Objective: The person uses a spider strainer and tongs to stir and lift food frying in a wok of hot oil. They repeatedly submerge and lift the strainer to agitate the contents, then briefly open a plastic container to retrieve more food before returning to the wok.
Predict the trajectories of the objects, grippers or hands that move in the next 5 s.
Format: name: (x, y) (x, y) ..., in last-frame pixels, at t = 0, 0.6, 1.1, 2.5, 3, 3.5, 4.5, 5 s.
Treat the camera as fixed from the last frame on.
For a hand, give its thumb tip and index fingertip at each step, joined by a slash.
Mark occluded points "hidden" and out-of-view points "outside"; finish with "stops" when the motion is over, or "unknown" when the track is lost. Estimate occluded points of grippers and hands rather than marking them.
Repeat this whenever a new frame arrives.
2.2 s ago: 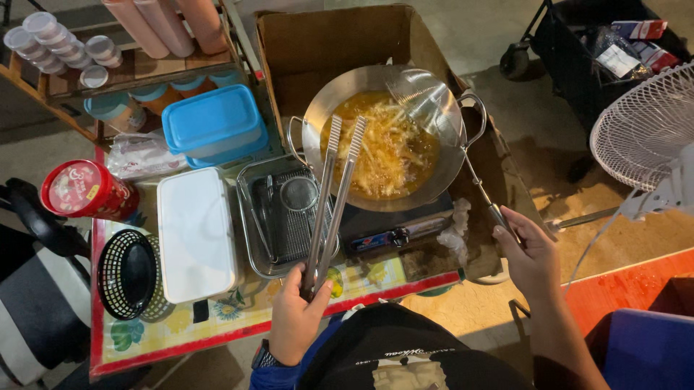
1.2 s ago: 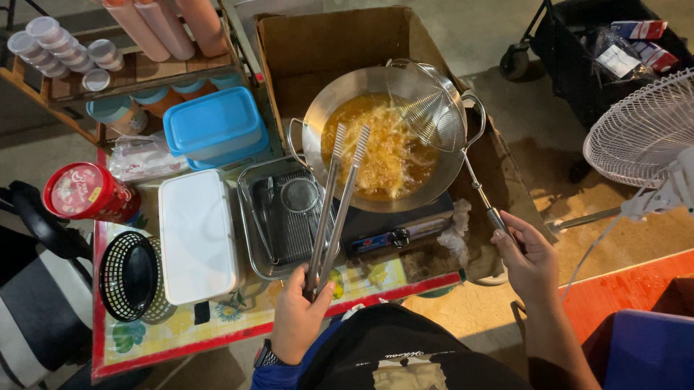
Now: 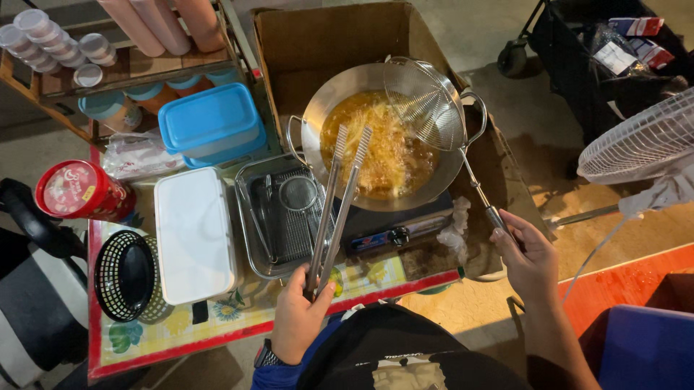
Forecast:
long metal tongs: (334, 209) (328, 205) (323, 209) (307, 228) (316, 232) (324, 233) (338, 229) (341, 230)
wire spider strainer: (438, 120) (435, 122) (437, 129) (436, 131) (440, 135) (449, 136) (440, 97) (426, 93)
left hand: (332, 284)/(318, 268) (322, 274)/(320, 267) (313, 277)/(313, 267) (287, 296)/(286, 277) (295, 300)/(289, 279) (306, 299)/(300, 279) (342, 300)/(329, 289) (346, 298)/(332, 284)
right hand: (499, 233)/(502, 213) (495, 240)/(495, 221) (490, 251)/(491, 232) (460, 261)/(468, 242) (467, 264)/(474, 245) (480, 265)/(485, 246) (499, 209)/(503, 190) (492, 200)/(495, 181)

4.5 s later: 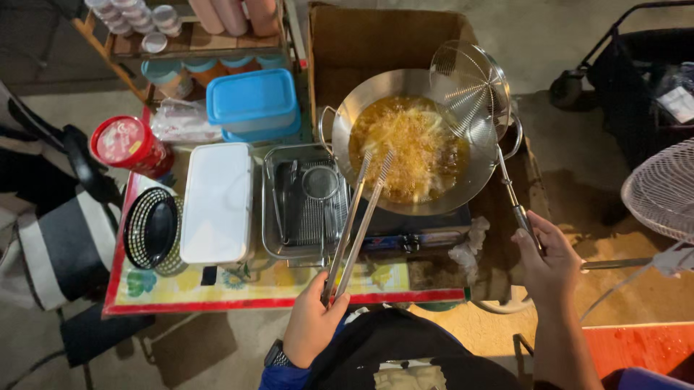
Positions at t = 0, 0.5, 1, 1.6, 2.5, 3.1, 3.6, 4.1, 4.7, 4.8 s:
long metal tongs: (356, 225) (358, 227) (364, 223) (364, 222) (367, 221) stops
wire spider strainer: (479, 112) (466, 106) (473, 109) (471, 113) (469, 116) (472, 123) (476, 113) (472, 108) (474, 121) (476, 120)
left hand: (347, 294)/(337, 282) (352, 294)/(340, 278) (356, 290)/(342, 271) (355, 288)/(345, 275) (355, 286)/(343, 267) (353, 286)/(343, 267) (354, 287)/(342, 267) (353, 288)/(341, 271) (355, 285)/(342, 264) (355, 285)/(342, 264)
right hand: (522, 234)/(530, 215) (516, 224)/(523, 205) (521, 227)/(530, 207) (524, 229)/(532, 209) (520, 234)/(529, 214) (520, 243)/(530, 224) (526, 220)/(535, 204) (523, 204)/(530, 187) (536, 222)/(544, 205) (540, 227)/(548, 209)

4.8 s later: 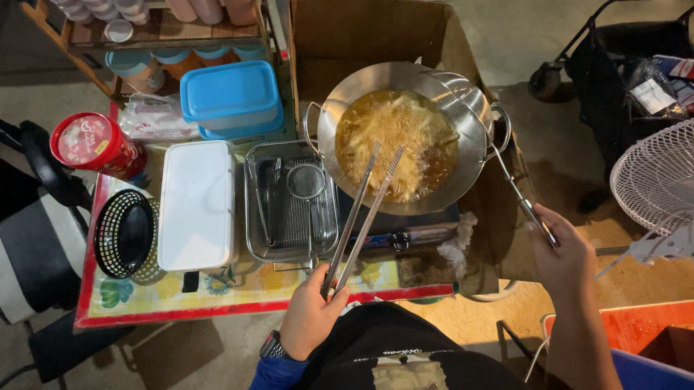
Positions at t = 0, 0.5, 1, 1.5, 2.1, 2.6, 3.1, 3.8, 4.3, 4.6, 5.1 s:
wire spider strainer: (468, 119) (478, 115) (476, 117) (475, 116) (475, 116) (474, 117) (472, 118) (451, 94) (444, 97) (436, 102) (458, 112)
right hand: (532, 227)/(540, 210) (532, 228)/(541, 211) (530, 229)/(538, 211) (530, 229)/(536, 211) (528, 229)/(537, 211) (529, 230)/(536, 210) (529, 227)/(537, 207) (524, 171)/(526, 154) (543, 152)/(542, 136) (540, 149)/(540, 132) (575, 173)/(570, 154)

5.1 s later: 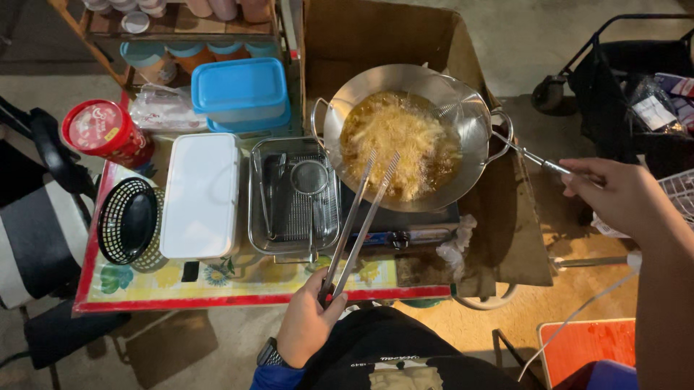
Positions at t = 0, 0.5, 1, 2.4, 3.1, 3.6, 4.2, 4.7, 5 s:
long metal tongs: (356, 227) (359, 227) (360, 226) (363, 231) (360, 231) (361, 212) (354, 213) stops
wire spider strainer: (461, 117) (471, 124) (467, 123) (459, 117) (455, 118) (428, 128) (404, 169) (425, 167) (406, 175)
left hand: (344, 295)/(334, 275) (348, 292)/(336, 271) (347, 293)/(335, 276) (347, 298)/(336, 277) (341, 296)/(331, 279) (332, 277)/(325, 249) (319, 271)/(321, 244) (314, 271)/(309, 242) (322, 273)/(317, 245)
right hand: (574, 181)/(570, 163) (585, 219)/(587, 195) (539, 233)/(546, 215) (513, 244)/(520, 226) (508, 248)/(515, 231) (480, 267)/(490, 247) (427, 289)/(443, 269) (440, 283)/(455, 261) (438, 287)/(454, 264)

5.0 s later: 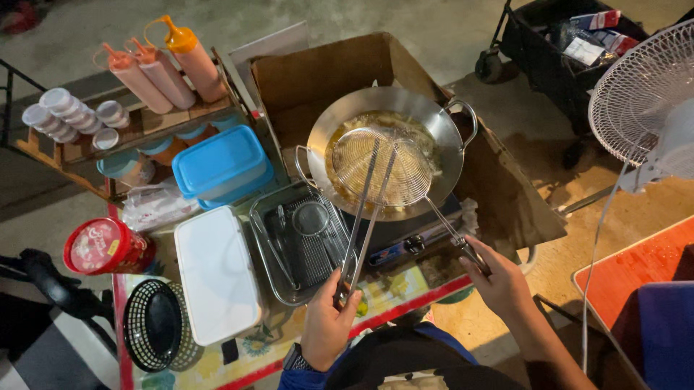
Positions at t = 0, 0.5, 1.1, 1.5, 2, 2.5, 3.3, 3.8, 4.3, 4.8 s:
long metal tongs: (363, 224) (379, 223) (384, 220) (385, 218) (384, 216) (385, 216) (384, 218) (384, 209) (358, 202) (348, 202)
wire spider strainer: (395, 177) (404, 172) (401, 168) (402, 168) (402, 167) (403, 168) (403, 169) (404, 160) (428, 119) (409, 168)
left hand: (358, 293)/(342, 269) (384, 292)/(368, 271) (396, 287)/(378, 270) (397, 286)/(374, 265) (396, 286)/(376, 264) (396, 284)/(378, 264) (395, 287)/(371, 266) (393, 276)/(370, 256) (374, 273)/(358, 256) (370, 279)/(352, 258)
right hand: (465, 264)/(469, 239) (485, 250)/(485, 226) (486, 237)/(485, 214) (488, 238)/(485, 214) (486, 236)/(484, 213) (487, 236)/(486, 213) (487, 239)/(486, 216) (485, 234)/(484, 213) (513, 202)/(504, 199) (525, 227)/(509, 209)

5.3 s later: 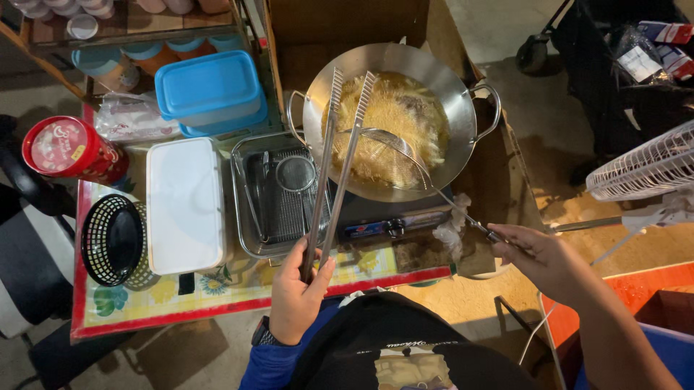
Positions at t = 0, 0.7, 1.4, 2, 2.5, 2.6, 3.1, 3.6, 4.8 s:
long metal tongs: (332, 175) (329, 180) (445, 140) (453, 146) (453, 146) (453, 149) (463, 159) (457, 167) (328, 201)
wire spider strainer: (399, 154) (416, 134) (378, 114) (385, 108) (384, 108) (384, 109) (387, 107) (388, 115) (469, 113)
left hand: (331, 262)/(322, 238) (328, 272)/(315, 244) (409, 235)/(406, 209) (420, 240)/(421, 227) (418, 242)/(416, 233) (418, 243)/(417, 234) (421, 251)/(423, 231) (421, 255)/(426, 237) (331, 265)/(324, 252)
right hand: (498, 252)/(496, 228) (509, 236)/(500, 218) (432, 236)/(425, 236) (428, 232)/(420, 225) (428, 234)/(425, 217) (427, 235)/(427, 218) (431, 231)/(432, 221) (431, 233)/(432, 225) (480, 235)/(488, 218)

